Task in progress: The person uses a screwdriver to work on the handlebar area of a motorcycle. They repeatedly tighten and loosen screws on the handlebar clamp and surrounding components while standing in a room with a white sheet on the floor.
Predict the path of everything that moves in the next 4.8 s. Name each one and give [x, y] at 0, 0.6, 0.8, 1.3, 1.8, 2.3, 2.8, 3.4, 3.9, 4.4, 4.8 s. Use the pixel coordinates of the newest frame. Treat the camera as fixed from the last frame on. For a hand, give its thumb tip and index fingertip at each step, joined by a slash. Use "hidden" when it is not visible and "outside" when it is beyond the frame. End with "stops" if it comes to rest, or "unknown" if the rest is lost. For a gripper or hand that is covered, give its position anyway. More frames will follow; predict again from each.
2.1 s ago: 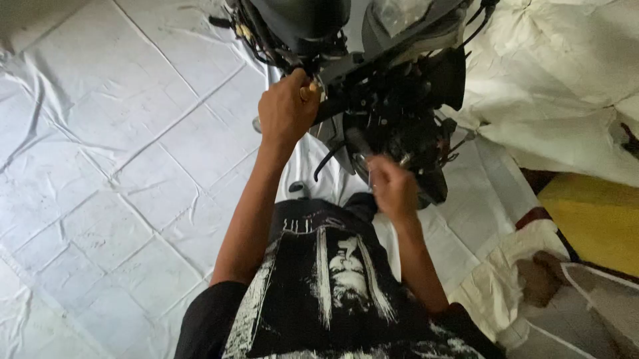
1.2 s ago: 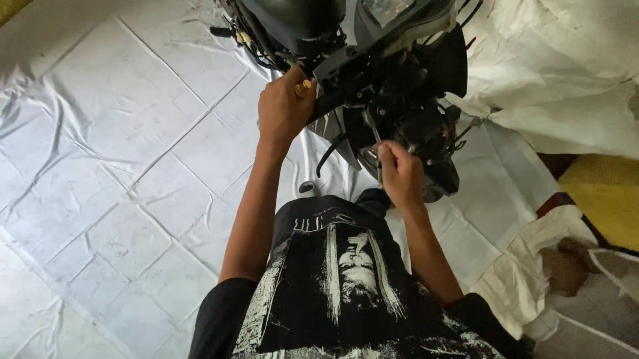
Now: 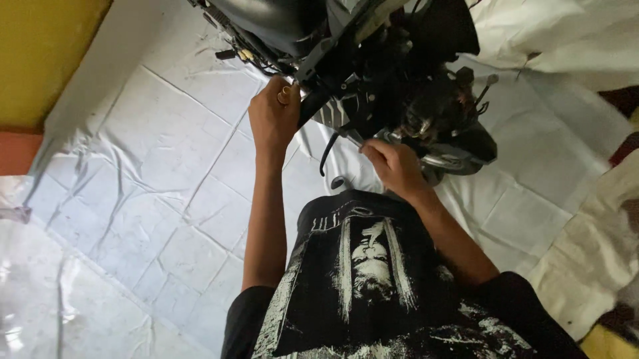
small slim hand tool (screwdriver or brush): [359, 146] [353, 143] [339, 163] [329, 168] [343, 149] [347, 143] [345, 155] [352, 148] [339, 163] [354, 132] [353, 138]
right hand: [365, 152]/[360, 148] [358, 156]/[351, 148] [351, 175]/[340, 165] [342, 168]/[335, 166] [349, 156]/[343, 155] [355, 145]/[347, 148] [349, 152]/[342, 163] [361, 159]/[359, 155] [350, 170]/[343, 161] [369, 151]/[356, 136] [365, 155]/[360, 148]

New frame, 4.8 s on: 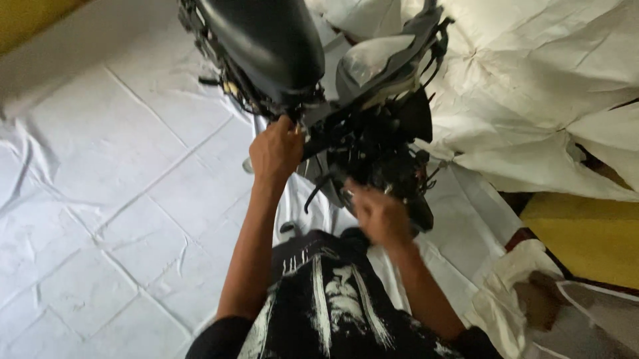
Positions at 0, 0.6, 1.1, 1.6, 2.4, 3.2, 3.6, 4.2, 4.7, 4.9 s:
small slim hand tool (screwdriver or brush): [346, 182] [366, 161] [359, 174] [355, 177] [341, 189] [331, 192] [334, 181] [329, 193] [330, 187] [329, 195]
left hand: [297, 129]/[288, 134] [300, 132]/[292, 131] [300, 134]/[292, 129] [302, 131]/[294, 131] [302, 130]/[295, 132] [300, 129]/[292, 127] [303, 128]/[293, 125] [306, 125]/[296, 125] stops
right hand: [353, 200]/[350, 193] [379, 181]/[372, 174] [376, 194]/[366, 181] [369, 195]/[358, 180] [353, 203]/[347, 196] [357, 205]/[338, 191] [361, 193]/[345, 180] [355, 204]/[335, 188] [354, 196]/[338, 184] [355, 205]/[330, 191]

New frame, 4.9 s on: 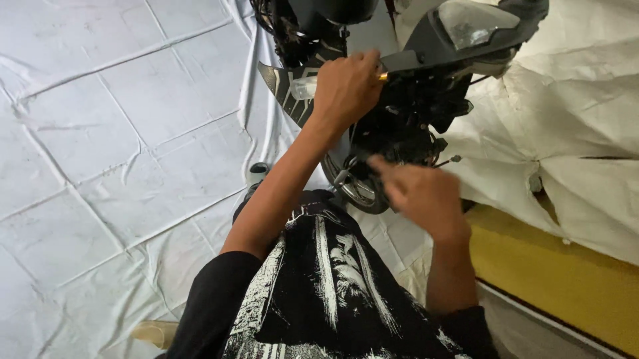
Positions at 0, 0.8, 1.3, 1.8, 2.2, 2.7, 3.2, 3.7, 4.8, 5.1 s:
small slim hand tool (screwdriver or brush): [368, 158] [397, 154] [414, 143] [410, 138] [392, 147] [407, 145] [399, 146] [388, 154] [397, 156] [404, 153]
left hand: [374, 75]/[368, 65] [368, 77]/[358, 70] [353, 76]/[340, 77] [345, 72]/[329, 75] [347, 76]/[329, 79] [350, 86]/[336, 87] [352, 86]/[339, 87] [352, 84]/[339, 84] stops
right hand: [391, 177]/[373, 154] [405, 172]/[396, 162] [420, 160]/[420, 179] [415, 164]/[413, 145] [397, 174]/[393, 169] [415, 172]/[410, 157] [403, 171]/[405, 153] [394, 178]/[393, 158] [408, 175]/[400, 167] [412, 178]/[411, 180]

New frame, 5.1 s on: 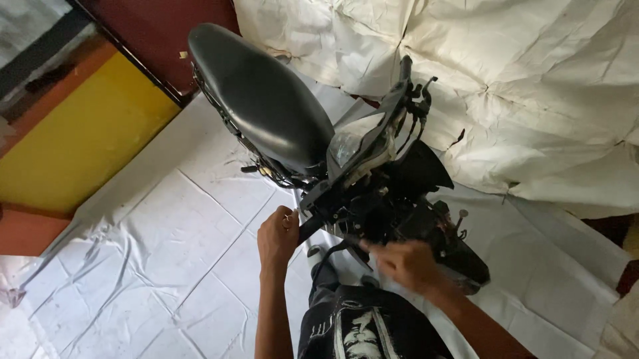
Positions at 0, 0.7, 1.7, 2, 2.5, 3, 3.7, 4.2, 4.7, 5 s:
small slim hand tool (screwdriver or brush): [357, 241] [358, 241] [355, 257] [355, 260] [350, 255] [354, 244] [354, 247] [350, 250] [353, 237] [349, 234]
right hand: [375, 258]/[378, 259] [372, 256]/[369, 252] [368, 271]/[356, 258] [368, 273]/[354, 259] [363, 272]/[351, 255] [360, 257]/[373, 271] [362, 262]/[373, 274] [359, 264]/[349, 247] [367, 254]/[354, 246] [364, 253]/[351, 238]

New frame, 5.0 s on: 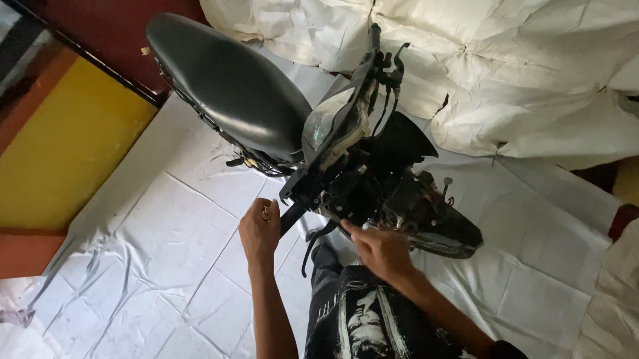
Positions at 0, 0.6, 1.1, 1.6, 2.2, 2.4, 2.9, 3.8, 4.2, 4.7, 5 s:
small slim hand tool (screwdriver or brush): [338, 219] [334, 225] [332, 239] [331, 239] [327, 241] [329, 243] [337, 226] [341, 226] [332, 231] [331, 234] [337, 232]
right hand: [355, 237]/[340, 224] [351, 241]/[337, 233] [346, 249]/[339, 245] [346, 250]/[335, 245] [345, 255]/[334, 248] [342, 259]/[336, 252] [353, 242]/[343, 233] [351, 242]/[340, 231] [352, 244]/[339, 235] [349, 245]/[334, 230] [352, 247]/[339, 234]

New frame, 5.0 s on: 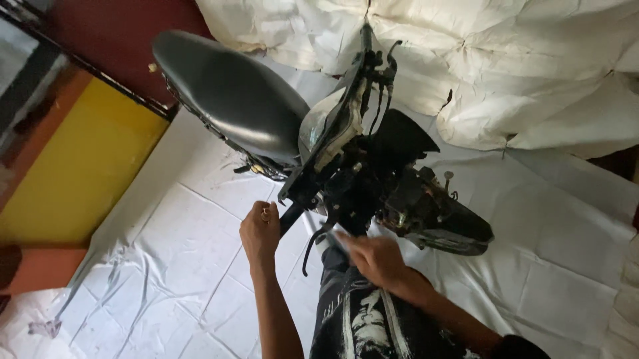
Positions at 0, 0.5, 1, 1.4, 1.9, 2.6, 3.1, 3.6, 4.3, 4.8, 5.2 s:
small slim hand tool (screwdriver or brush): [334, 232] [335, 214] [335, 219] [333, 231] [340, 231] [337, 229] [330, 232] [342, 238] [331, 244] stops
left hand: [272, 204]/[270, 210] [272, 204]/[269, 210] [272, 206]/[271, 211] [272, 208]/[271, 213] [271, 208]/[270, 214] [270, 207]/[269, 212] [263, 204]/[261, 210] [273, 201]/[268, 204] [276, 211]/[274, 207] [286, 210]/[279, 208] [283, 211]/[275, 211]
right hand: [350, 247]/[337, 234] [355, 232]/[339, 217] [358, 235]/[338, 221] [352, 245]/[335, 231] [353, 248]/[343, 239] [349, 246]/[342, 243] [345, 247]/[332, 236] [346, 249]/[340, 245] [334, 253]/[333, 246] [336, 248]/[333, 244] [332, 253]/[333, 247]

